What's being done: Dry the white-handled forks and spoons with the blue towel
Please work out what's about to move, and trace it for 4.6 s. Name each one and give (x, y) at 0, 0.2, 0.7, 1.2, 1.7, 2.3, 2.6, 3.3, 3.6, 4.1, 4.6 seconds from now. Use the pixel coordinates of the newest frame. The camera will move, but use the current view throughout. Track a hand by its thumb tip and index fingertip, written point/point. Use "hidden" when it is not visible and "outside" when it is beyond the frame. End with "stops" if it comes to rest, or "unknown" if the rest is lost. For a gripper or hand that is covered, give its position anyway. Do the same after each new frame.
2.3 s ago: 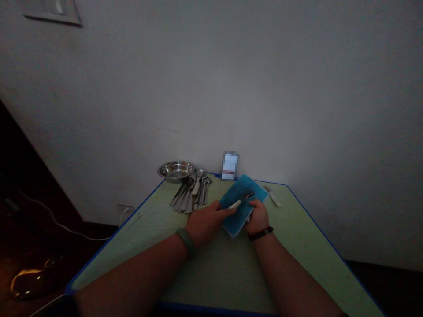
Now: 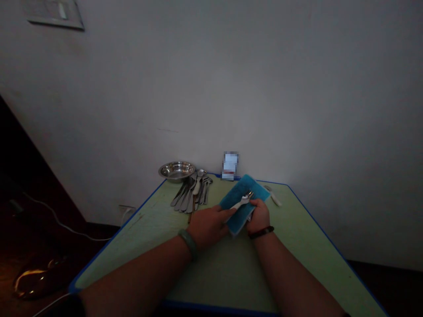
white-handled fork: (239, 203) (239, 204) (236, 203) (232, 198) (228, 193) (229, 196) (230, 196) (229, 197) (227, 197) (229, 193) (231, 198)
left hand: (229, 226)/(237, 209) (230, 226)/(237, 209) (223, 218)/(231, 204) (216, 206)/(222, 202) (212, 197)/(218, 197) (222, 209)/(222, 200) (221, 207)/(222, 200) (218, 207)/(220, 201) (216, 205)/(218, 200) (215, 203)/(219, 197) (219, 211)/(222, 202)

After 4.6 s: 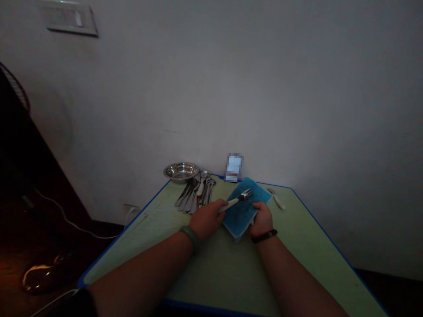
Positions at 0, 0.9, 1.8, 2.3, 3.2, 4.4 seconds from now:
white-handled fork: (235, 201) (233, 199) (229, 195) (236, 198) (241, 205) (242, 202)
left hand: (224, 213)/(227, 204) (220, 210)/(222, 202) (224, 206)/(224, 200) (230, 207)/(231, 213) (231, 212)/(230, 218) (233, 212)/(232, 219)

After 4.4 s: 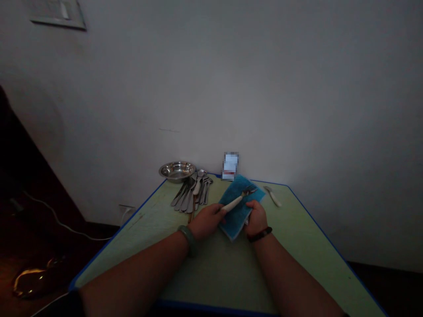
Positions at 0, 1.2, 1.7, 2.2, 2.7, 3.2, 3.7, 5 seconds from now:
right hand: (245, 204)/(238, 199) (251, 202)/(249, 197) (246, 205)/(239, 199) stops

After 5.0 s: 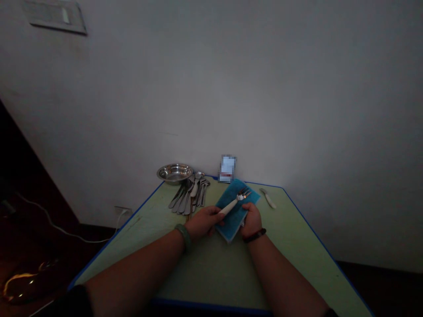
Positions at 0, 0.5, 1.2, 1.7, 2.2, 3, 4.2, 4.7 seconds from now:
right hand: (242, 206)/(236, 202) (242, 206)/(235, 201) (241, 206)/(236, 202) (243, 206)/(239, 203) (245, 205)/(242, 200) (244, 205)/(239, 199) (249, 203)/(246, 195) (247, 204)/(244, 197)

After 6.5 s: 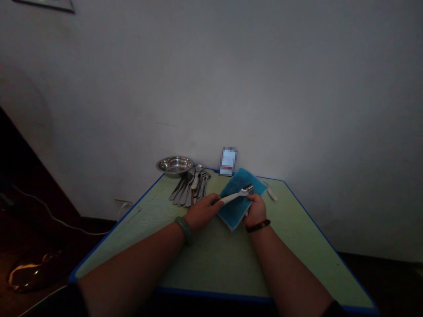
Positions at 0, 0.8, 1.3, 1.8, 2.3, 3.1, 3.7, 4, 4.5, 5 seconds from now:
white-handled fork: (235, 195) (234, 194) (232, 195) (232, 194) (231, 194) (231, 190) (229, 189) (230, 190) (231, 188) (235, 191)
left hand: (223, 201)/(223, 203) (223, 205)/(226, 194) (222, 201)/(223, 205) (222, 200)/(222, 203) (220, 200)/(220, 206) (220, 197)/(223, 194) (219, 200)/(218, 192) (221, 201)/(218, 195) (223, 200)/(224, 200) (224, 199)/(224, 211)
right hand: (246, 196)/(242, 189) (248, 195)/(245, 188) (249, 195)/(246, 188) (247, 196)/(245, 189) (252, 194)/(249, 183) (246, 196)/(240, 188) (246, 196)/(241, 186) (247, 195)/(242, 187) (247, 195)/(241, 187) (245, 197)/(236, 189)

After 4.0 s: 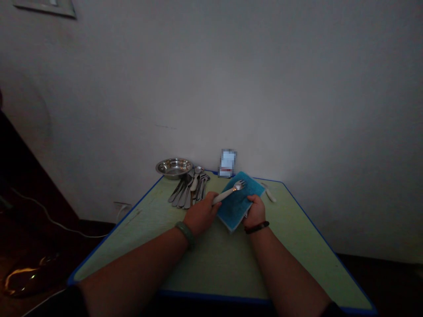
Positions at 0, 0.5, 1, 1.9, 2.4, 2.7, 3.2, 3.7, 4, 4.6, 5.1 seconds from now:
left hand: (220, 203)/(218, 197) (222, 202)/(223, 201) (223, 201)/(223, 213) (225, 206)/(227, 208) (220, 205)/(221, 210) (223, 205)/(224, 206) (224, 204)/(223, 210) (225, 206)/(223, 213) (226, 206)/(223, 215) (220, 203)/(218, 212) (221, 202)/(220, 206)

